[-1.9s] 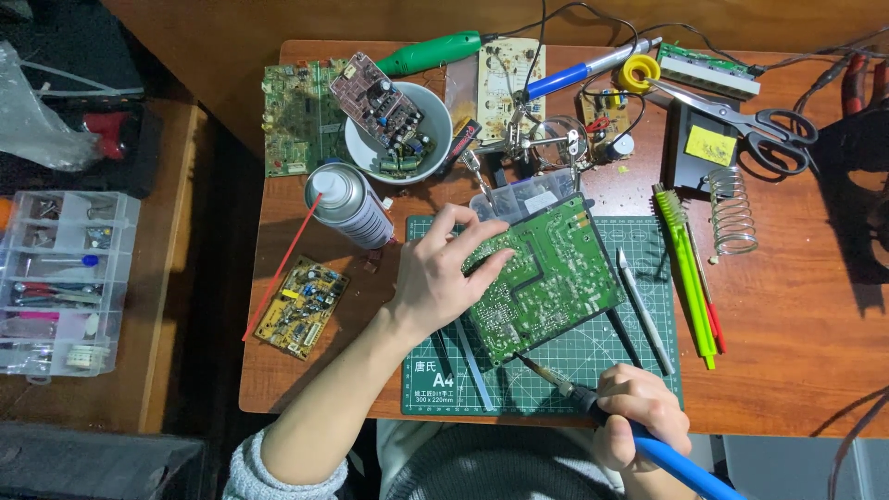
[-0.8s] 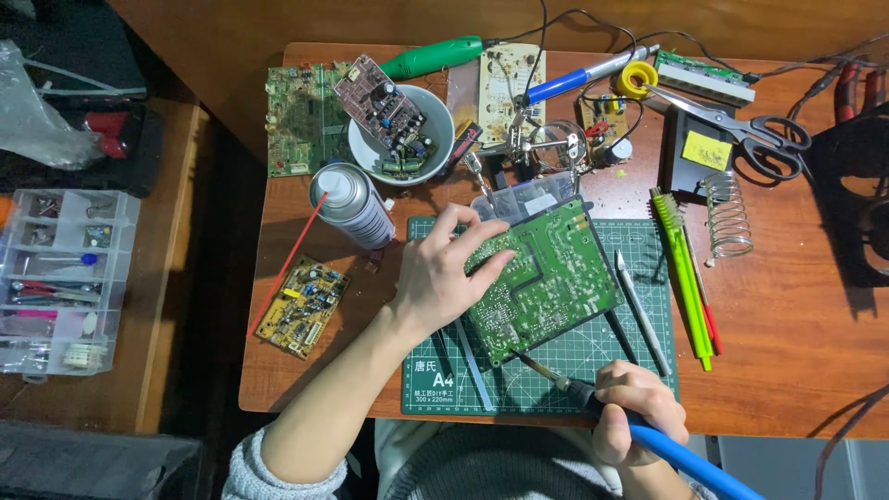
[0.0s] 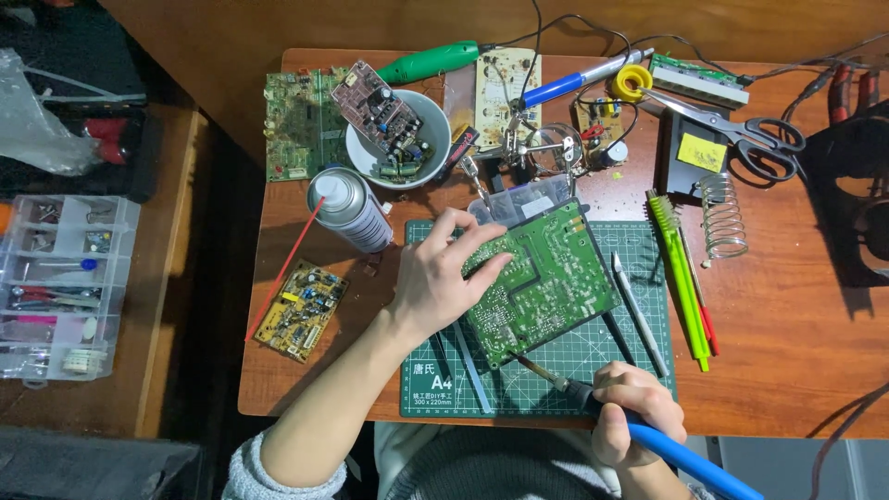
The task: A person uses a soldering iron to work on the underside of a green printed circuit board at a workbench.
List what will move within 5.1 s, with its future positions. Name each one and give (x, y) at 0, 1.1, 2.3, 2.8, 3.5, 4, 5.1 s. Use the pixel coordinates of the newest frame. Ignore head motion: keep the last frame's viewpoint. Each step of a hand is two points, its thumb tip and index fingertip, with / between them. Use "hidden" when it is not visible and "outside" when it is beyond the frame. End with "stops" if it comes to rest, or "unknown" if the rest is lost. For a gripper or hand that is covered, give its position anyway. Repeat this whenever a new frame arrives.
blue-handled soldering iron: (620, 415) (635, 426) (632, 425) (631, 421) (632, 422) (630, 424) (623, 422)
right hand: (610, 404)/(601, 400) (621, 406)/(607, 402) (618, 404)/(609, 403) (619, 405)/(609, 404) (628, 407)/(618, 404) (630, 412)/(619, 406) (617, 411)/(605, 408)

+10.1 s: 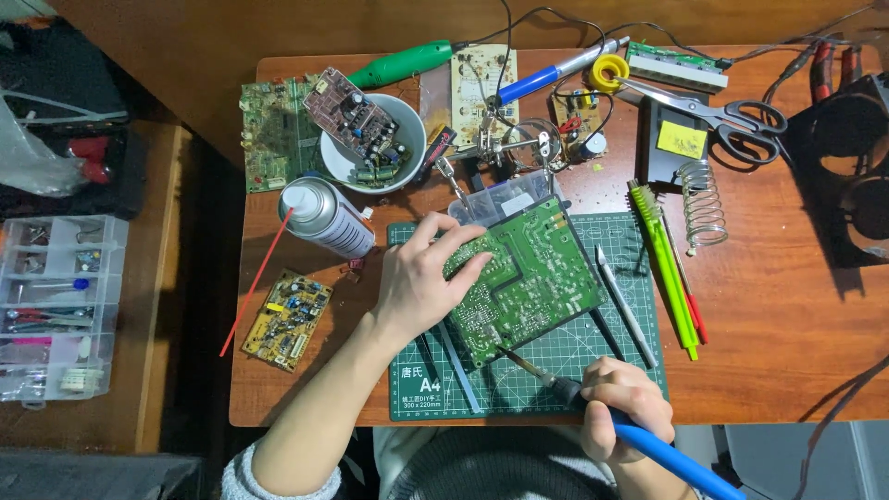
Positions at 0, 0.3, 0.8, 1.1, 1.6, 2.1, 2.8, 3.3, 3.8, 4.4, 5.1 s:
left hand: (488, 257)/(480, 234) (490, 258)/(482, 233) (489, 257)/(480, 233) (489, 256)/(481, 233) (488, 256)/(480, 232) (508, 292)/(489, 221) (512, 302)/(494, 222) (505, 280)/(492, 222) (502, 275)/(490, 225) stops

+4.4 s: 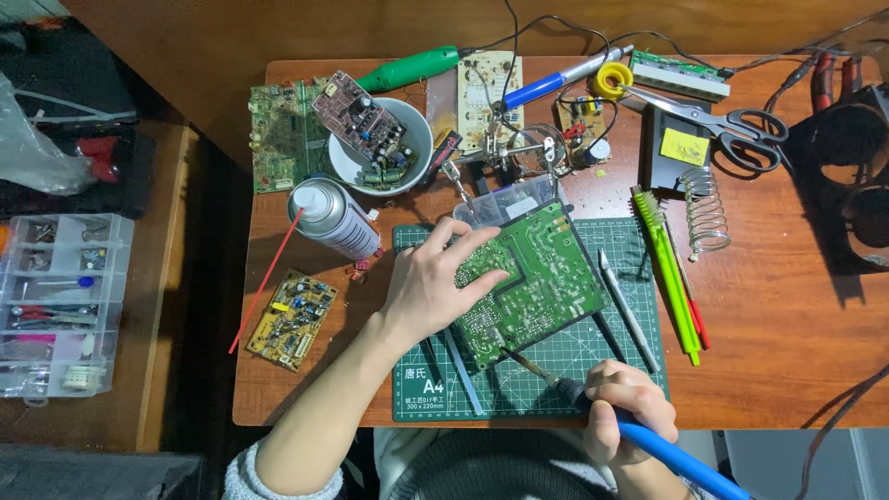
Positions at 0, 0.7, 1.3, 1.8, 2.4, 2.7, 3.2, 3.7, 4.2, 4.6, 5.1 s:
blue-handled soldering iron: (611, 417) (608, 416) (607, 415) (612, 418) (618, 419) (617, 424) (602, 428) (599, 426) (594, 423) stops
right hand: (600, 402)/(592, 399) (596, 399)/(589, 395) (588, 398)/(584, 394) (596, 400)/(589, 397) (614, 407)/(604, 399) (615, 412)/(604, 406) (606, 423)/(593, 416) (599, 418)/(588, 415) (588, 414)/(579, 412) (593, 421)/(583, 412) (584, 415)/(576, 411)

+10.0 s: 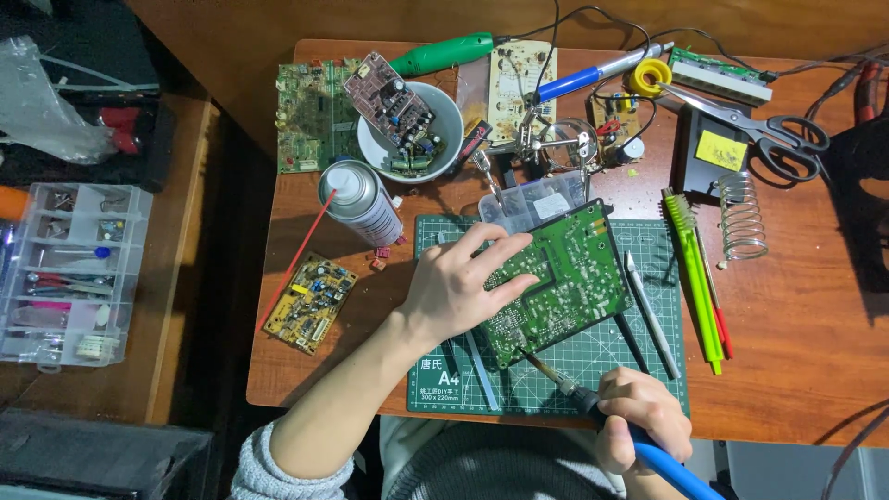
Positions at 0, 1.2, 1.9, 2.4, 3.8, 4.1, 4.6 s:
blue-handled soldering iron: (618, 425) (614, 425) (607, 420) (610, 423) (612, 399) stops
left hand: (538, 280)/(527, 240) (537, 280)/(526, 240) (537, 280)/(526, 240) (537, 279)/(527, 241) (534, 278)/(523, 237) (533, 278)/(524, 237) (522, 256)/(524, 238)
right hand: (614, 415)/(603, 408) (611, 417)/(598, 411) (596, 418)/(587, 406) (602, 419)/(592, 409) (603, 392)/(596, 389) (601, 392)/(593, 389) (615, 394)/(606, 382)

